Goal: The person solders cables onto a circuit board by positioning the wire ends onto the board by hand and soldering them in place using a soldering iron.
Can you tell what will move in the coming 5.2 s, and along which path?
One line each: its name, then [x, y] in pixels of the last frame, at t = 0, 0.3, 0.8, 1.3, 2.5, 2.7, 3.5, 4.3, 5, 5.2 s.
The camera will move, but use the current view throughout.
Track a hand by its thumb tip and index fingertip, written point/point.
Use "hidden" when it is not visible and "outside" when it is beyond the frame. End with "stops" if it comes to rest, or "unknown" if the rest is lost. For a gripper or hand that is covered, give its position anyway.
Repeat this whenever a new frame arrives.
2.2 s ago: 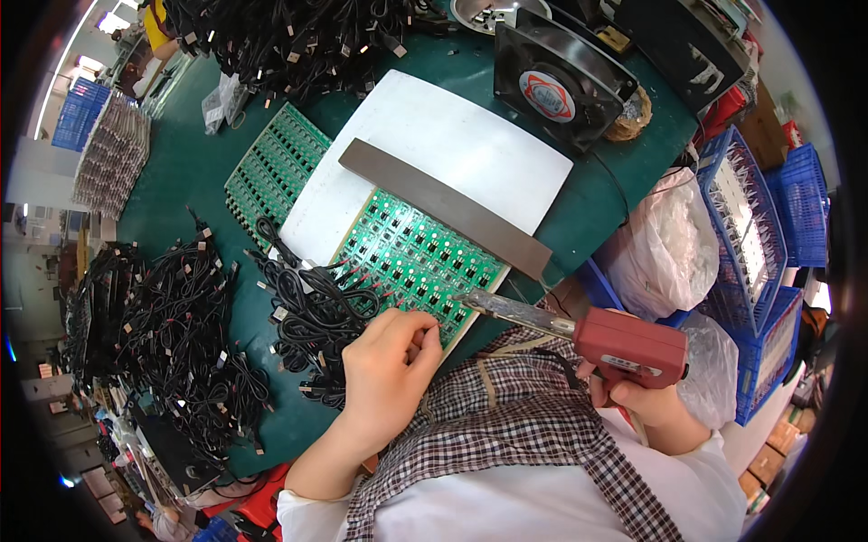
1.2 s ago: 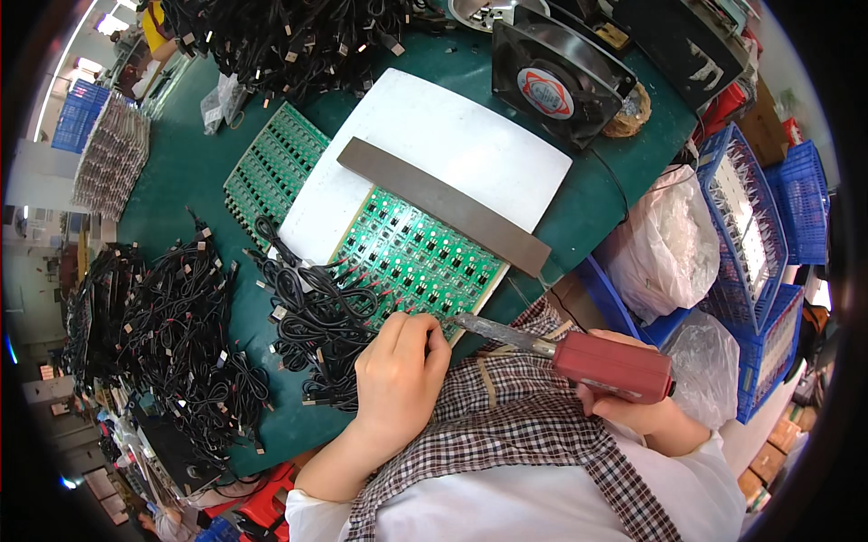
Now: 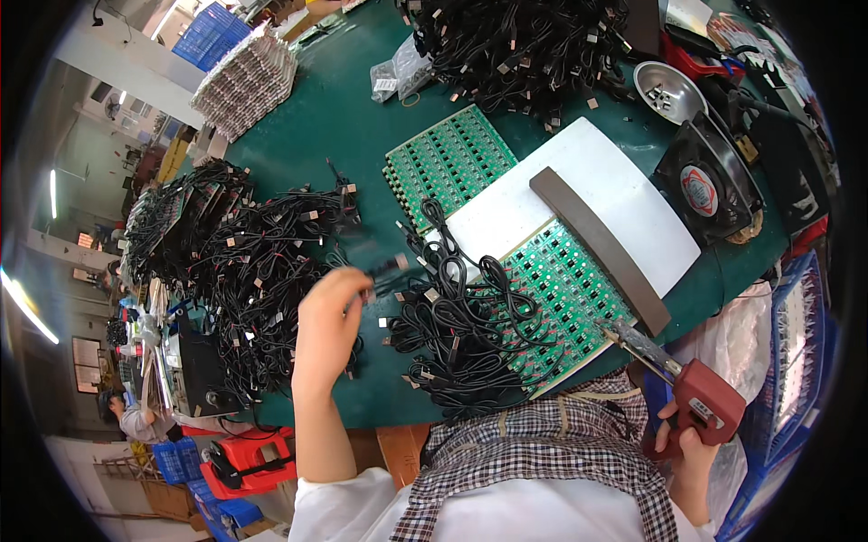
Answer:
red soldering gun: [697, 393] [697, 389] [698, 390] [695, 403] [664, 429] [665, 431] [658, 436] [787, 310] [686, 423] [685, 427]
coiled black USB cable: [380, 279] [387, 296] [399, 302] [451, 340] [458, 346] [460, 345] hidden [457, 342] stops
left hand: [352, 305]/[359, 286] [354, 307]/[357, 290] [389, 263]/[386, 257] [540, 373]/[550, 359] [539, 381]/[549, 359] [535, 381]/[553, 357] unknown
right hand: [685, 432]/[688, 385] [683, 429]/[686, 382] [687, 429]/[690, 379] [677, 447]/[687, 380] [636, 470]/[661, 402] [638, 472]/[662, 403] [630, 475]/[661, 405] [766, 337]/[778, 314] [650, 462]/[674, 399] [651, 468]/[681, 396]

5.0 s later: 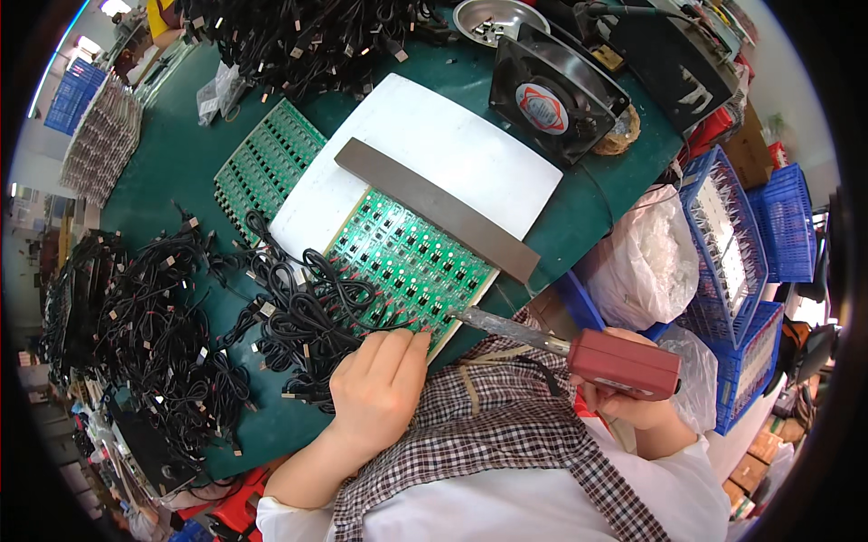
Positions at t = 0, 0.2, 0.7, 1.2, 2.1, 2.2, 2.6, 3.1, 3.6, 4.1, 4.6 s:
red soldering gun: [610, 360] [612, 364] [593, 375] [602, 369] [599, 370] [598, 370] [595, 368] [585, 368] [694, 244] [821, 238] [803, 242]
left hand: [415, 352]/[421, 336] [418, 362]/[426, 335] [419, 364]/[431, 338] [421, 363]/[432, 337] [423, 361]/[435, 335] [421, 359]/[433, 336] [424, 359]/[428, 340] [422, 351]/[423, 334] [422, 365]/[410, 335] [374, 369]/[343, 316] [346, 360]/[336, 323]
right hand: [582, 412]/[586, 338] [589, 415]/[596, 333] [571, 419]/[581, 344] [583, 422]/[582, 344] [594, 418]/[584, 344] [590, 422]/[579, 348] [585, 422]/[578, 343] [569, 424]/[571, 337] [663, 275]/[683, 245] [803, 271]/[812, 226] [782, 287]/[794, 241]

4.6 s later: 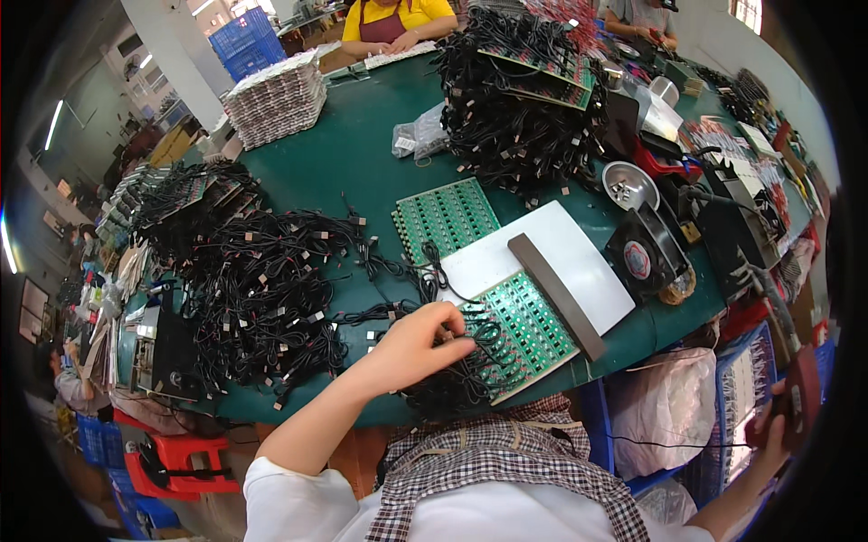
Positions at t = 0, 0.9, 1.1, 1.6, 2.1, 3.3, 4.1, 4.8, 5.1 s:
red soldering gun: [797, 386] [658, 357] [629, 364] [599, 362] [589, 366] [594, 355] [590, 352] [597, 344] [602, 344]
coiled black USB cable: [382, 266] [393, 299] [411, 272] [413, 291] [412, 291] [417, 291] [411, 291] [409, 286] [412, 293]
left hand: [465, 363]/[470, 337] [411, 267]/[412, 261] [454, 283]/[465, 273] [479, 313]/[498, 294] [478, 316]/[495, 293] [495, 307]/[501, 297] [498, 305]/[494, 298] [496, 295]/[492, 291] [498, 303]/[493, 299]
right hand: [770, 422]/[791, 388] [636, 391]/[661, 337] [598, 399]/[628, 341] [570, 391]/[592, 343] [563, 395]/[586, 346] [574, 381]/[579, 354] [573, 375]/[576, 352] [579, 370]/[582, 344] [584, 370]/[587, 344]

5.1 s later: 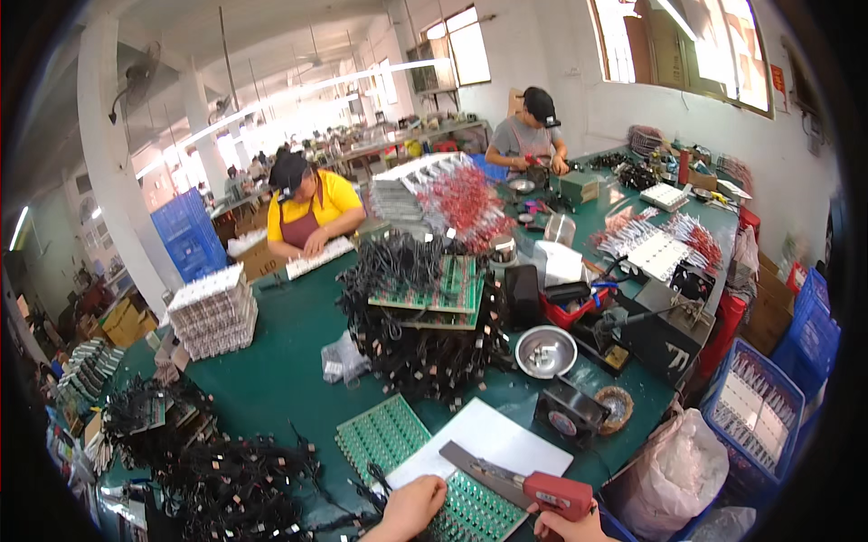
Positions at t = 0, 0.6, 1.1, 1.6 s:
red soldering gun: [549, 492] [551, 514] [542, 515] [550, 515]
right hand: [538, 518]/[536, 496] outside/[541, 502] stops

